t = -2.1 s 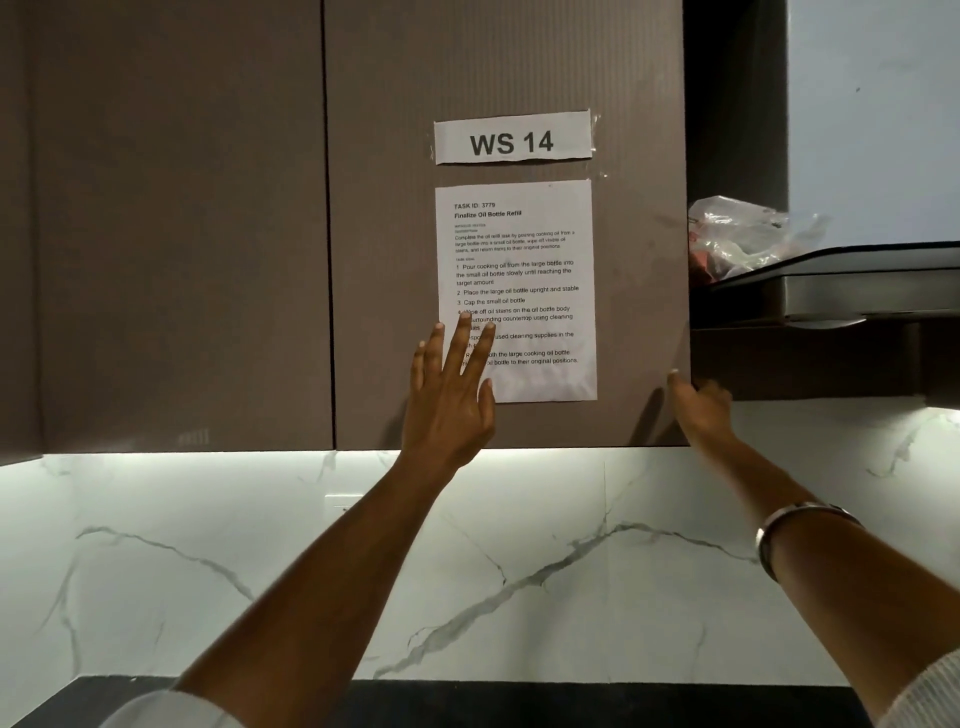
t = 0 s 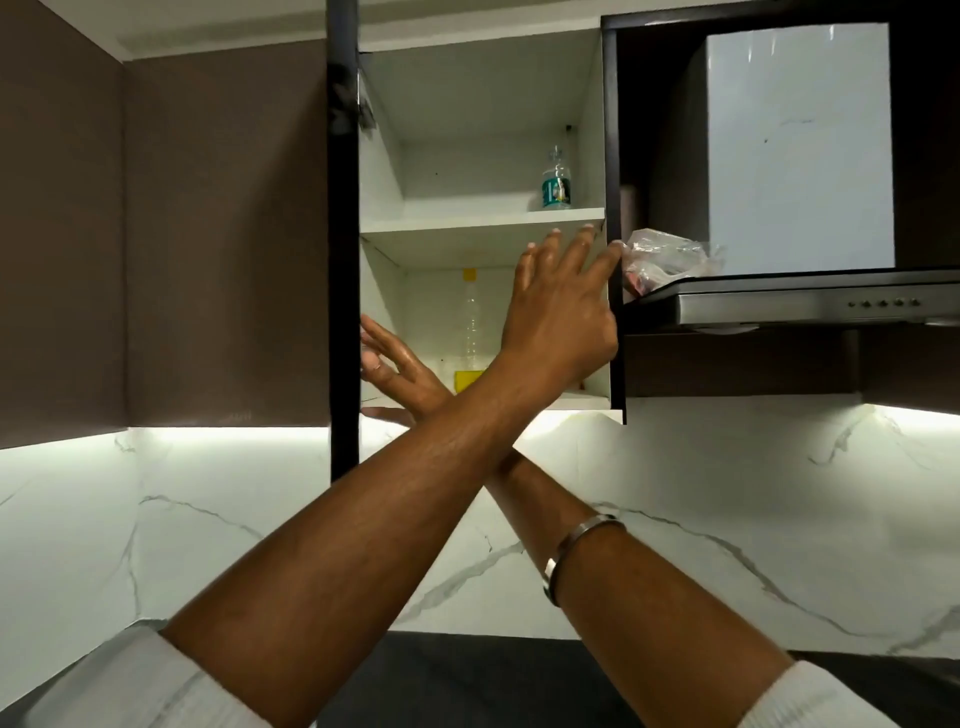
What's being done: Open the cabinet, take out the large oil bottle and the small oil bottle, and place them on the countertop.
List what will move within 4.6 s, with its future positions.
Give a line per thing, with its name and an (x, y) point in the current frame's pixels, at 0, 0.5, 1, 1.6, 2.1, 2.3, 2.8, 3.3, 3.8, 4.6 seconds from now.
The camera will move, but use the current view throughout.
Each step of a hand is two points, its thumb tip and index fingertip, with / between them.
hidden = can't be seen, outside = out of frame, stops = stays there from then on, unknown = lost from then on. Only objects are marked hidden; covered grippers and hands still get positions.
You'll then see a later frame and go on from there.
large plastic oil bottle: (470, 338) (470, 338) (470, 338) (470, 338) (470, 338) (470, 340) (469, 338) (467, 335) (443, 321) (430, 415)
small glass oil bottle: hidden (519, 369) (519, 369) (519, 369) (519, 369) (516, 370) (516, 365) (502, 355) (487, 351) (481, 459)
black dispenser cap: hidden (521, 344) (521, 344) (521, 344) (521, 344) (520, 345) (519, 339) (507, 325) (495, 314) (494, 415)
small yellow bottle cap: (470, 272) (470, 272) (470, 272) (470, 272) (470, 272) (469, 274) (468, 273) (464, 261) (444, 234) (435, 313)
left hand: (604, 300)/(615, 230) (492, 326)/(498, 273) (447, 331)/(443, 294) (475, 340)/(451, 315) (489, 332)/(458, 325) (490, 333)/(459, 326) (491, 338)/(460, 325) (487, 333)/(458, 320) (469, 321)/(438, 305) (460, 429)/(424, 399)

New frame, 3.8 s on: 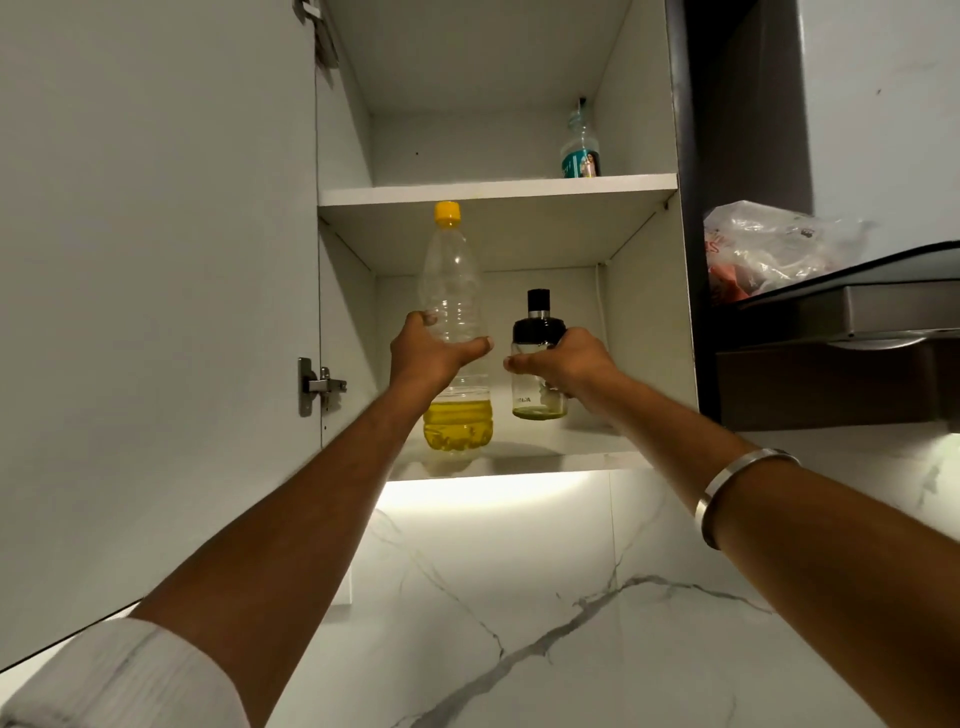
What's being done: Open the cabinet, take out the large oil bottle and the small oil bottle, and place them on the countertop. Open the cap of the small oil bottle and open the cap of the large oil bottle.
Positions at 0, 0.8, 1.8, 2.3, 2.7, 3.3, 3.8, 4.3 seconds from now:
large plastic oil bottle: (454, 336) (455, 514) outside outside outside outside outside outside
small glass oil bottle: (538, 383) (572, 605) outside outside outside outside outside outside
black dispenser cap: (538, 323) (571, 502) outside outside outside outside outside outside
small yellow bottle cap: (447, 206) (450, 321) outside outside outside outside stops
left hand: (491, 335)/(438, 313) (512, 533)/(435, 472) outside outside outside outside outside outside
right hand: (502, 358)/(528, 346) (523, 549)/(564, 511) outside outside outside outside outside outside

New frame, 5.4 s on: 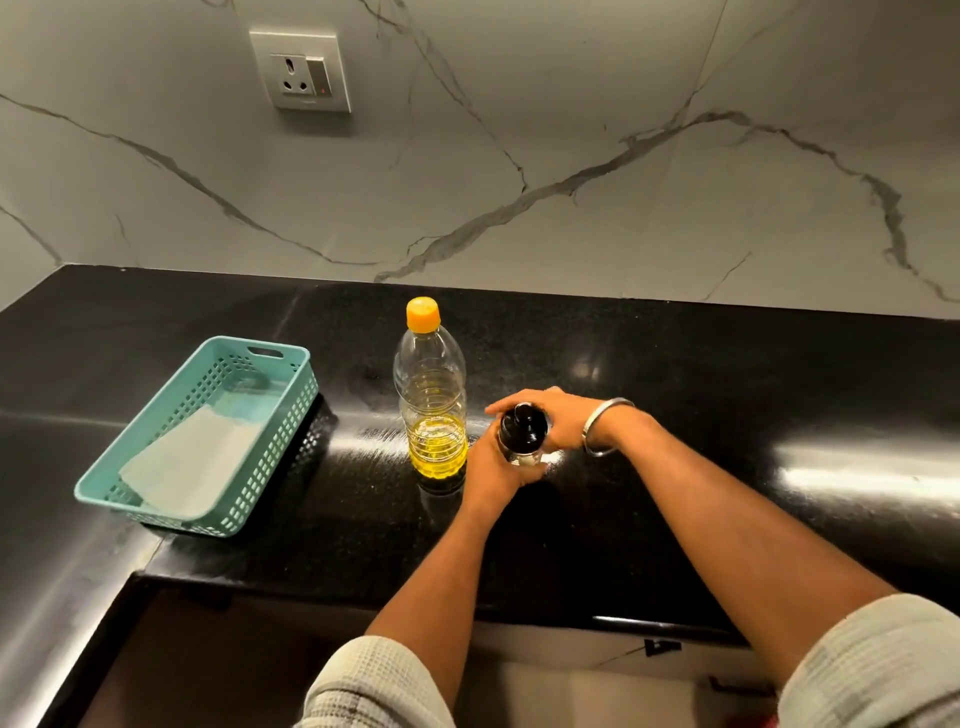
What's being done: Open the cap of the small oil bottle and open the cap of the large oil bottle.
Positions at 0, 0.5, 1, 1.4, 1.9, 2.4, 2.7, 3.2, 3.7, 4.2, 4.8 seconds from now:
black dispenser cap: (523, 426) (516, 425) (515, 426) (516, 427) (523, 404) (574, 403) (570, 422) (565, 433) stops
left hand: (547, 471)/(527, 426) (539, 472)/(527, 435) (542, 474)/(531, 437) (543, 475)/(530, 447) (550, 476)/(527, 439) (563, 483)/(508, 423) (563, 482)/(503, 422) (511, 519)/(503, 467) (469, 428)/(389, 368) (468, 402)/(420, 368) (462, 409)/(420, 363)
right hand: (537, 457)/(489, 407) (503, 461)/(504, 410) (511, 462)/(497, 405) (530, 455)/(495, 423) (523, 432)/(496, 395) (554, 405)/(574, 392) (552, 425)/(579, 401) (557, 371)/(573, 360) (421, 315)/(426, 296) (403, 325)/(420, 299) (404, 318)/(409, 286)

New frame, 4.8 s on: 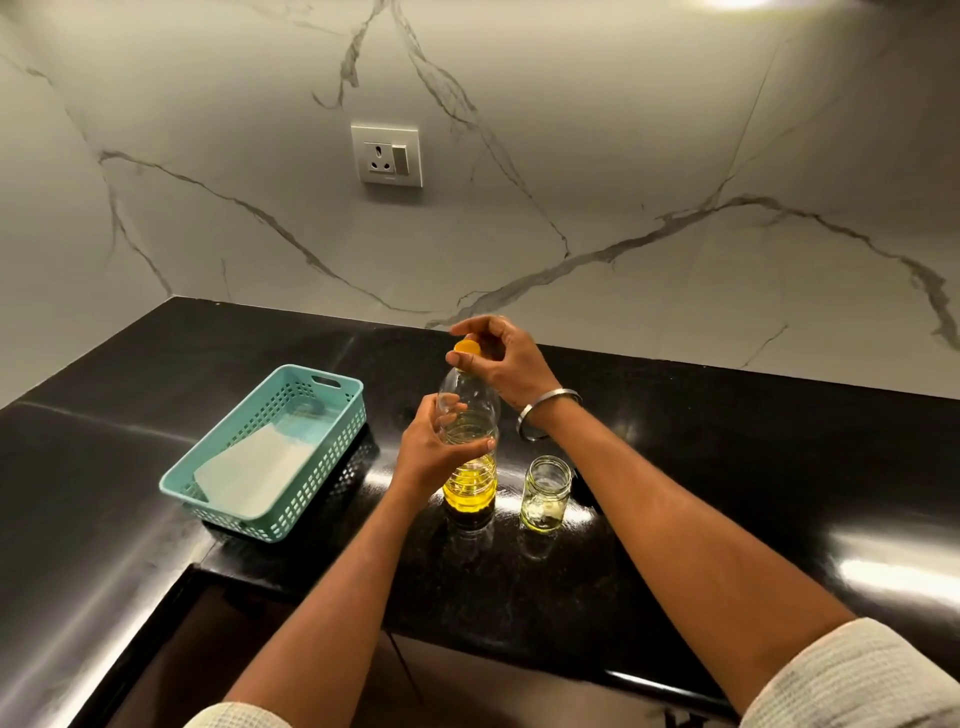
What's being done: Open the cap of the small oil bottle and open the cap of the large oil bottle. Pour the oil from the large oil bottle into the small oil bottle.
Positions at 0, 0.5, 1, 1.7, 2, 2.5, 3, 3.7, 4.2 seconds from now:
large plastic oil bottle: (468, 429) (468, 430) (467, 429) (468, 432) (467, 430) (464, 431) (456, 426) (447, 443) (447, 453)
small yellow bottle cap: (466, 345) (466, 346) (466, 346) (522, 346) (551, 411) (543, 446) (543, 456) stops
left hand: (493, 445)/(459, 401) (491, 446)/(461, 402) (491, 445)/(461, 402) (492, 449)/(468, 400) (493, 448)/(473, 405) (484, 449)/(469, 410) (485, 442)/(468, 404) (467, 463)/(457, 421) (476, 483)/(470, 433)
right hand: (450, 358)/(457, 332) (454, 361)/(457, 331) (454, 363)/(455, 334) (525, 349)/(515, 337) (547, 410)/(548, 410) (533, 455)/(539, 447) (540, 458)/(541, 451) (589, 484)/(564, 456) (523, 521)/(558, 477)

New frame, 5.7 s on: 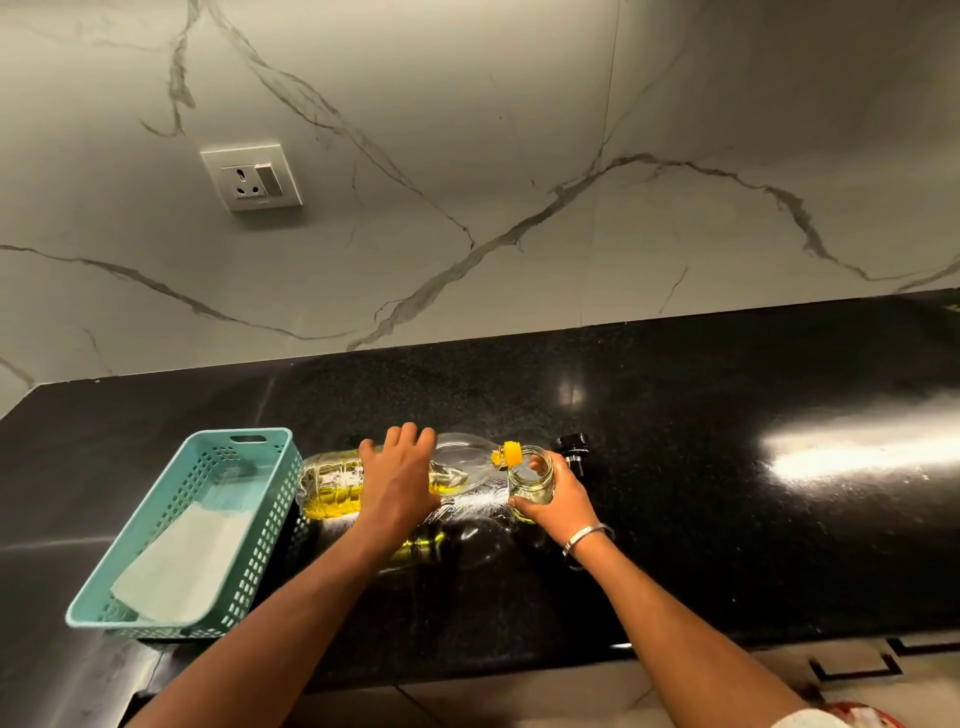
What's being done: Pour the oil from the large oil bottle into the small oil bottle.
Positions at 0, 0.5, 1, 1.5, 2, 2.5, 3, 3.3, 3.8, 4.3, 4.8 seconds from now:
large plastic oil bottle: (408, 473) (411, 462) (411, 455) (412, 450) (412, 445) (412, 439) (414, 433) (416, 428) (418, 424) stops
left hand: (436, 492)/(431, 441) (434, 479)/(438, 427) (435, 464)/(444, 420) (425, 464)/(443, 422) (427, 453)/(447, 415) (426, 443)/(452, 406) (425, 440)/(455, 402) (427, 434)/(459, 398) (434, 432)/(460, 399) stops

